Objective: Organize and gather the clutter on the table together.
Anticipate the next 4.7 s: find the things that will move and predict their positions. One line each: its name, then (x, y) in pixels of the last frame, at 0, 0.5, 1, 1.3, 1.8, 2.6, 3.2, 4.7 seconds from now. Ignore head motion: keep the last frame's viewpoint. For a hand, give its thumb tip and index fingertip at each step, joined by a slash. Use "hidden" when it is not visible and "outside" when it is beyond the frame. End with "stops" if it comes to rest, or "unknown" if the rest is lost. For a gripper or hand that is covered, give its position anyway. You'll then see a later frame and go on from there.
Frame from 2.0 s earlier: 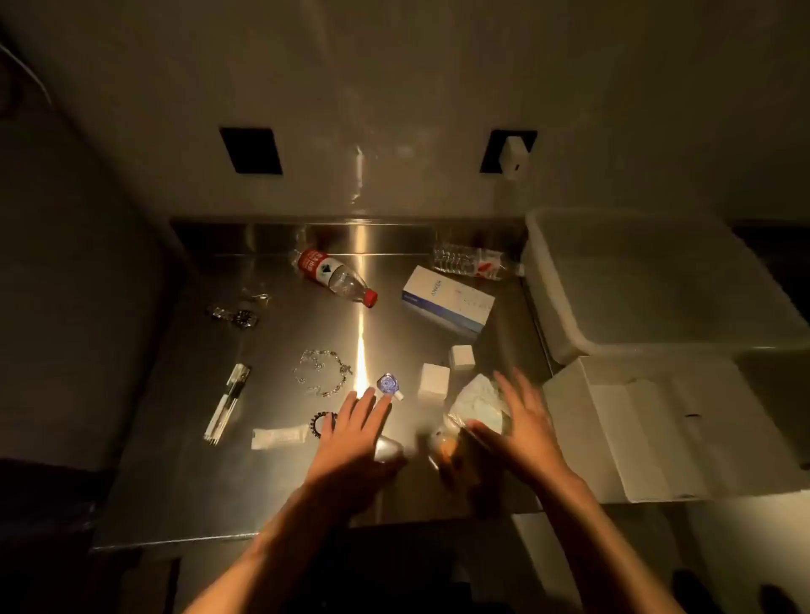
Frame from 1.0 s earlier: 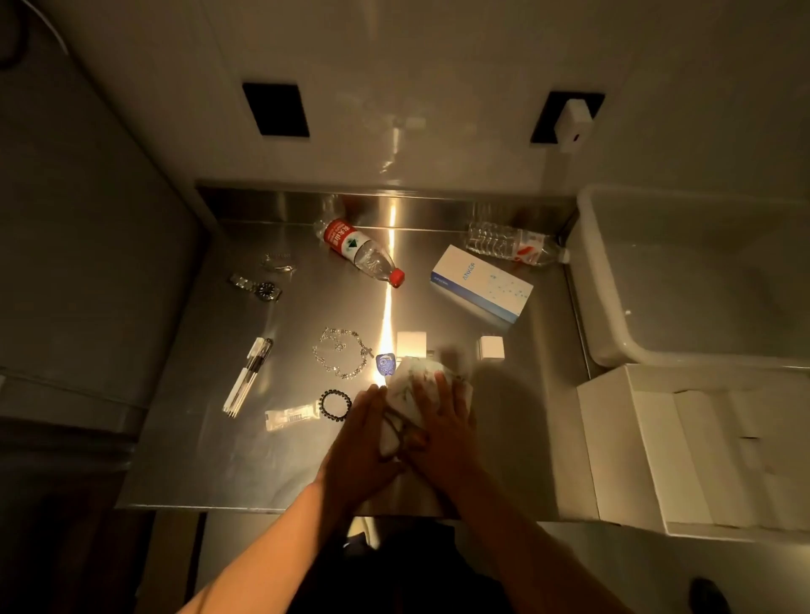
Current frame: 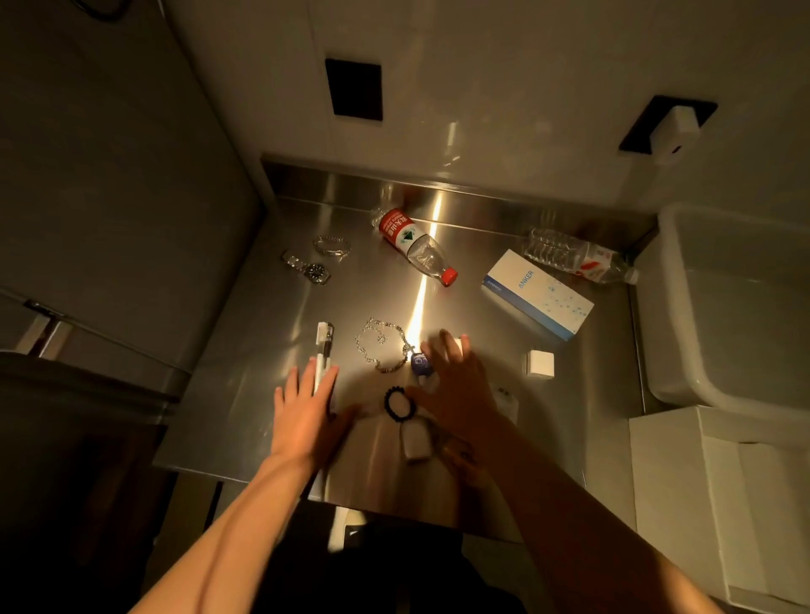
red-capped plastic bottle: (414, 244) (414, 244) (414, 244) (414, 244) (414, 244) (414, 244) (414, 244) (376, 276)
white-capped clear bottle: (580, 257) (580, 257) (580, 257) (580, 257) (580, 257) (580, 257) (579, 255) (495, 316)
white and blue Anker box: (538, 294) (538, 294) (538, 294) (539, 286) (526, 300) (492, 354) (494, 364) (494, 364)
black and white pens: (321, 360) (383, 374) (376, 381) stops
large white charger: (454, 347) (449, 362) (444, 377) stops
pale green tissue pack: (491, 408) (499, 434) (479, 435) stops
left hand: (358, 408)/(334, 367) (407, 439)/(382, 395) (417, 399)/(403, 354) (471, 351)/(455, 312) (502, 356)/(484, 303) (494, 393)/(493, 354) (502, 333)/(493, 294) (411, 301)/(418, 287)
right hand: (407, 386)/(424, 345) (410, 414)/(422, 365) (491, 338)/(515, 310) (520, 319)/(542, 293) (549, 341)/(560, 298) (522, 370)/(537, 338) (574, 279)/(590, 241) (499, 335)/(496, 293)

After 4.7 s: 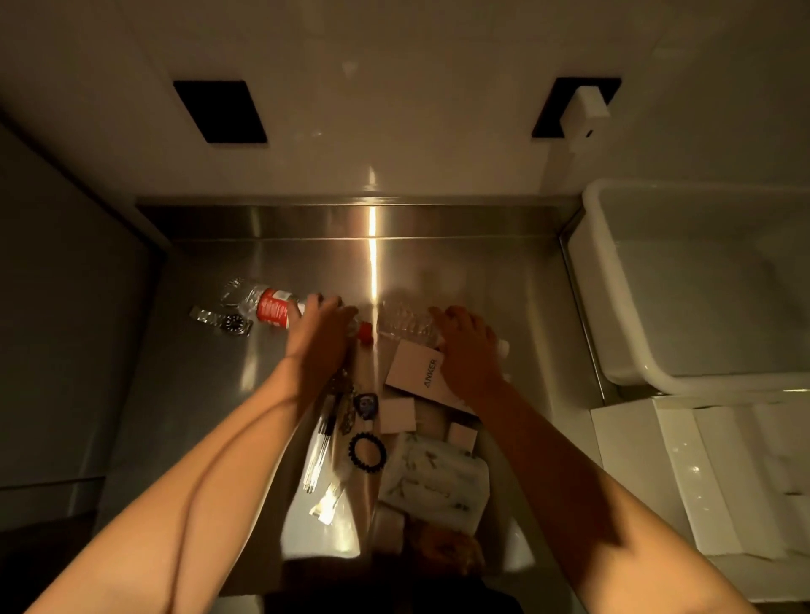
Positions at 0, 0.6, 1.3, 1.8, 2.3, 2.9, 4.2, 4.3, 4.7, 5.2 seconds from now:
red-capped plastic bottle: (304, 315) (318, 342) (287, 341) (318, 350) stops
steel wristwatch with dark dial: (228, 322) (228, 322) (235, 325) (214, 354) (270, 423) (303, 462) (299, 473) (298, 476) (301, 473) (306, 469)
thin silver bangle: (237, 294) (237, 294) (242, 291) (237, 337) (292, 410) (308, 433) hidden hidden (309, 441) (311, 433)
black and white pens: (319, 446) (319, 446) (319, 446) (319, 446) (319, 446) (336, 451) (316, 431) (314, 434) (343, 424) (338, 432)
left hand: (346, 337)/(352, 319) (352, 378)/(348, 336) (250, 333)/(242, 290) (242, 370)/(242, 350) (294, 459)/(299, 432) (309, 479)/(310, 444) (286, 458)/(294, 416) (293, 452)/(300, 418) (285, 459)/(298, 425) (287, 474)/(299, 452)
right hand: (448, 353)/(436, 309) (422, 358)/(415, 315) (270, 356)/(270, 310) (274, 370)/(269, 330) (352, 420)/(342, 387) (341, 465)/(333, 441) (318, 454)/(320, 429) (315, 456)/(313, 428) (364, 452)/(357, 427) (361, 459)/(350, 432)

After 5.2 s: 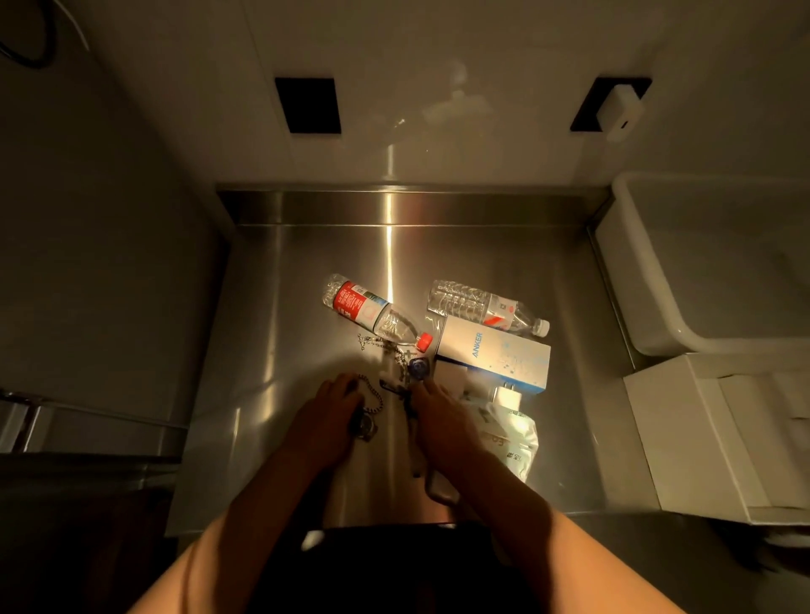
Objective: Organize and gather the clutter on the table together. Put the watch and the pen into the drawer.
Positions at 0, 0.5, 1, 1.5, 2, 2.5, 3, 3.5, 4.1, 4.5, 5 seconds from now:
steel wristwatch with dark dial: (364, 425) (377, 418) (385, 375) (536, 362) (627, 376) (655, 371) (758, 366) (786, 400) (781, 408) (774, 410) (766, 408)
black and white pens: (396, 390) (395, 382) (433, 359) (594, 355) (704, 361) (716, 365) (795, 367) outside (787, 409) (788, 407) outside
left hand: (352, 426)/(361, 407) (355, 416)/(368, 397) (372, 385)/(373, 382) (527, 368)/(532, 365) (620, 390)/(625, 377) (650, 375)/(648, 370) (751, 370)/(761, 361) (785, 403)/(785, 395) (780, 410)/(779, 406) (772, 412)/(767, 410) (766, 413)/(762, 404)
right hand: (421, 409)/(410, 387) (417, 407)/(409, 383) (444, 394)/(437, 384) (607, 384)/(588, 367) (711, 390)/(696, 374) (718, 396)/(709, 376) (797, 393)/(784, 379) (808, 429)/(802, 421) (787, 434)/(782, 419) (782, 452)/(772, 441) (776, 452)/(777, 394)

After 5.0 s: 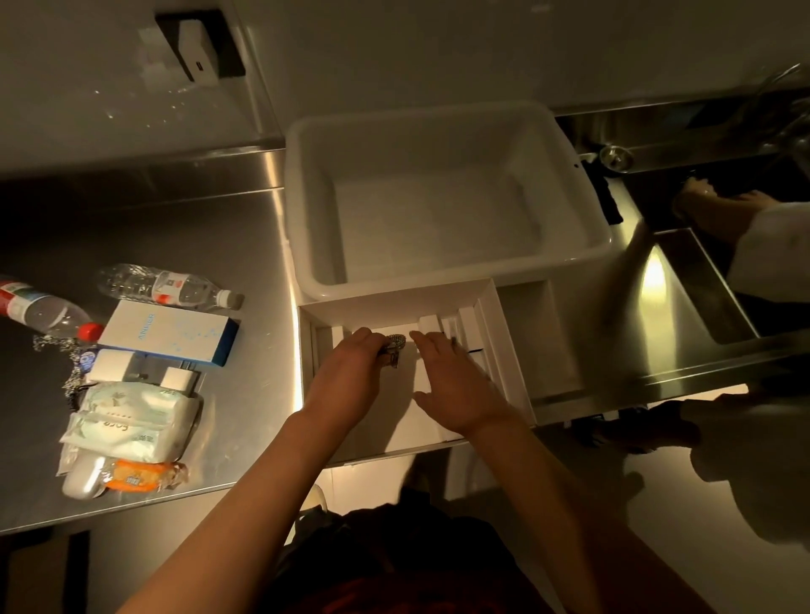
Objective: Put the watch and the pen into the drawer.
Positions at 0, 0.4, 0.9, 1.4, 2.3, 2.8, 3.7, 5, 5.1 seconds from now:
steel wristwatch with dark dial: (392, 348) (390, 360) (386, 351) (390, 329) (384, 333) (391, 336) stops
left hand: (381, 354)/(388, 344) (382, 363)/(392, 357) (360, 372)/(382, 349) (375, 355)/(391, 328) (351, 381)/(361, 341) (357, 401)/(376, 364) (362, 376)/(361, 346) (134, 436)/(129, 378) (104, 446)/(99, 392)
right hand: (413, 390)/(413, 331) (390, 365)/(383, 352) (395, 351)/(394, 351) (401, 339)/(406, 333) (383, 361)/(377, 357) (405, 371)/(382, 352) (399, 386)/(377, 358) (181, 396)/(170, 357) (151, 416)/(148, 379)

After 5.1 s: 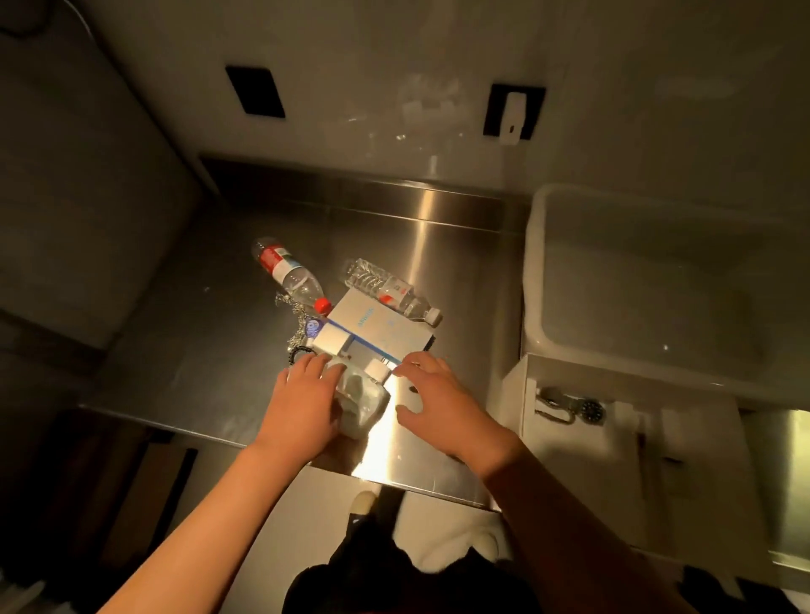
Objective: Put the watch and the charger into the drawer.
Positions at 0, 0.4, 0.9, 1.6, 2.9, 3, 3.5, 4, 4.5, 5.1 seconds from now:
long white sachet: (285, 395) (285, 395) (285, 395) (282, 382) hidden hidden (286, 336) (446, 327) (576, 405) hidden
small white cube charger: (377, 371) (377, 371) (377, 371) (377, 371) (374, 356) (373, 356) (369, 348) (486, 349) (592, 436) (583, 436)
pale green tissue pack: (357, 395) (357, 395) (357, 395) (357, 395) (335, 393) stops
silvery rounded earbud case: hidden hidden (286, 420) (293, 413) (281, 387) (279, 386) (274, 349) (432, 340) (562, 407) (585, 438)
left hand: (337, 411)/(344, 364) (309, 407)/(317, 367) (293, 427)/(291, 380) (304, 429)/(289, 398) (282, 407)/(277, 380) (279, 406)/(275, 381) (286, 368)/(275, 335) (438, 364)/(436, 323) (549, 433)/(572, 394) (568, 443)/(591, 402)
right hand: (395, 405)/(392, 371) (335, 417)/(348, 393) (305, 434)/(316, 415) (312, 428)/(321, 415) (367, 369)/(365, 363) (366, 369)/(364, 363) (372, 359)/(366, 337) (494, 365)/(486, 329) (587, 453)/(586, 408) (593, 456)/(578, 425)

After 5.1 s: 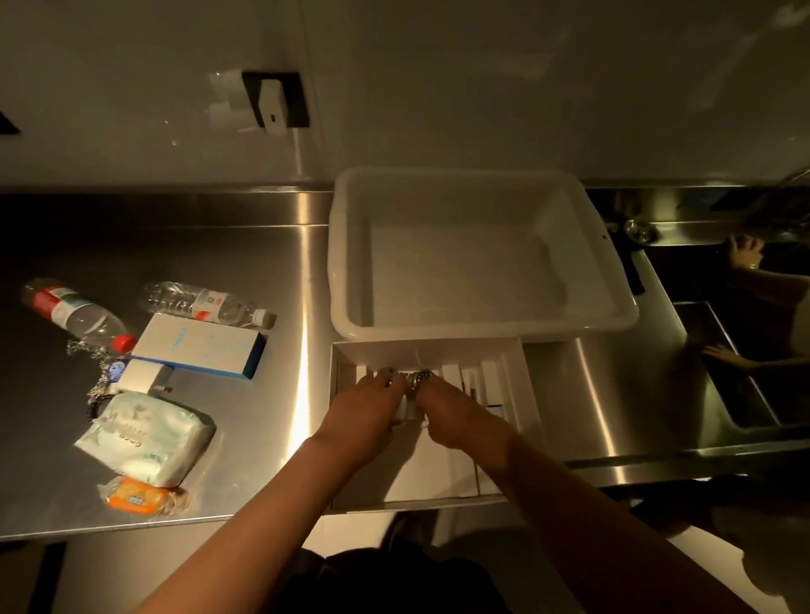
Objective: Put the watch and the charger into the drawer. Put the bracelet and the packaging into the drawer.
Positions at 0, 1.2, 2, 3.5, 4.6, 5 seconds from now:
small white cube charger: (416, 406) (434, 404) (425, 408) (370, 412) stops
orange snack packet: (140, 498) (140, 498) (140, 498) (140, 498) (128, 494) (133, 480)
silvery rounded earbud case: (400, 410) (405, 423) (406, 428) (352, 427) stops
left hand: (387, 420)/(404, 373) (395, 424)/(407, 397) (406, 425)/(406, 390) (76, 417)/(77, 399) (98, 426)/(98, 375) (111, 412)/(117, 384)
right hand: (428, 422)/(415, 396) (440, 418)/(426, 400) (434, 433)/(420, 422) (126, 426)/(144, 396) (119, 506)/(116, 490) (124, 495)/(117, 474)

